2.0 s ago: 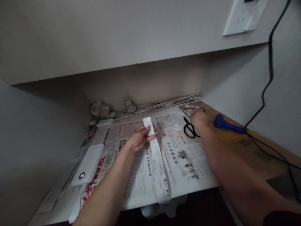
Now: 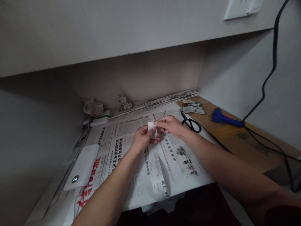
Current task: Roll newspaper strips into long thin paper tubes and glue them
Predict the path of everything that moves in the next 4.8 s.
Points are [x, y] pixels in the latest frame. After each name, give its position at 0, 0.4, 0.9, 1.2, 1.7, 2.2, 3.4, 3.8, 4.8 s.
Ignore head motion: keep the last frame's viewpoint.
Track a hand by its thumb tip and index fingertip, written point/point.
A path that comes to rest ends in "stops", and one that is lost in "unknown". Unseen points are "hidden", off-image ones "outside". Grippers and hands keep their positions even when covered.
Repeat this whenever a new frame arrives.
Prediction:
left hand: [158, 127]/[159, 128] [157, 127]/[158, 129] [158, 127]/[159, 129] [159, 130]/[159, 129] [160, 130]/[160, 131] [159, 129]/[159, 129] [161, 132]/[160, 130] [161, 131]/[160, 131] [161, 129]/[164, 133]

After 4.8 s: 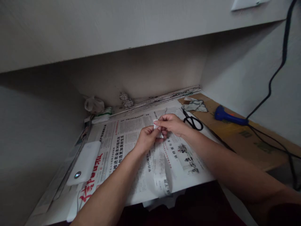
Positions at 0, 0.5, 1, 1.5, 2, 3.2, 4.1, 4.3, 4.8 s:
newspaper strip rolled into a thin tube: [158, 151] [158, 151] [158, 151] [158, 151] [158, 151] [160, 150] [161, 150] [161, 145] [162, 142]
left hand: [163, 127]/[166, 131] [165, 130]/[165, 132] [167, 131]/[166, 131] [165, 129]/[167, 133] [168, 133]/[168, 133] [167, 132]/[170, 134] [171, 139]/[169, 134] [168, 132]/[169, 133] [167, 132]/[169, 135]

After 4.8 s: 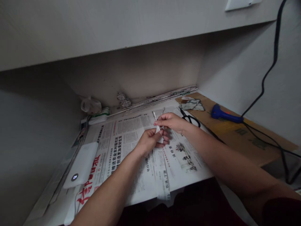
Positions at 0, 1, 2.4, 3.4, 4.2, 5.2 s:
right hand: [154, 123]/[157, 125] [154, 122]/[155, 125] [153, 122]/[158, 124] [154, 122]/[155, 124] [155, 117]/[159, 121] [192, 102]/[193, 96]

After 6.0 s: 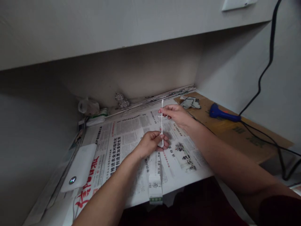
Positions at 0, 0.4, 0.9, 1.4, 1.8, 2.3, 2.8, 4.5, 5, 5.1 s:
newspaper strip rolled into a thin tube: [161, 143] [160, 143] [159, 141] [160, 140] [160, 141] [160, 140] [161, 141] [158, 140] [157, 141] [157, 138]
left hand: [166, 135]/[168, 140] [165, 134]/[168, 139] [164, 131]/[166, 135] [165, 132]/[166, 135] [165, 133]/[166, 136] [165, 133]/[166, 136] [166, 133]/[166, 136] [162, 131]/[162, 132] stops
right hand: [160, 109]/[160, 113] [158, 114]/[159, 115] [156, 123]/[154, 125] [154, 124]/[155, 126] [154, 122]/[158, 123] [154, 122]/[155, 123] [154, 120]/[157, 122] unknown

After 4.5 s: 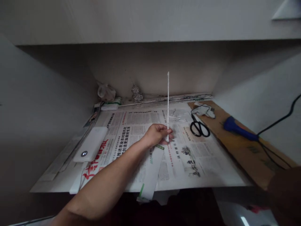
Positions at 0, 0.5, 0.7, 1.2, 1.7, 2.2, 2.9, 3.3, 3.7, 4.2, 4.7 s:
newspaper strip rolled into a thin tube: [166, 138] [165, 139] [166, 136] [159, 126] [160, 129] [162, 130] [165, 135] [167, 137] [169, 140] stops
left hand: [172, 130]/[172, 132] [173, 131]/[172, 133] [172, 130]/[171, 131] [163, 118]/[162, 121] [162, 120]/[161, 122] [165, 122]/[165, 125] [170, 127]/[171, 129] [174, 133]/[172, 136] [175, 134]/[175, 135] stops

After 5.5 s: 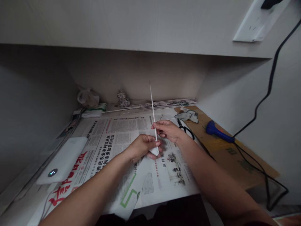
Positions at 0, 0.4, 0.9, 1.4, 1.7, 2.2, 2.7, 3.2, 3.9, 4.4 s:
crumpled white wipe: [187, 116] [187, 116] [187, 116] [187, 116] [187, 116] [185, 113] [194, 110] [186, 112] [191, 113] [191, 113]
right hand: [154, 124]/[153, 128] [154, 125]/[154, 129] [154, 126]/[154, 129] [154, 127]/[155, 130] [154, 127]/[154, 131] [184, 114]/[186, 115] [198, 110]/[198, 109] [186, 115]/[187, 113] [155, 118]/[149, 122] [153, 121]/[151, 124]

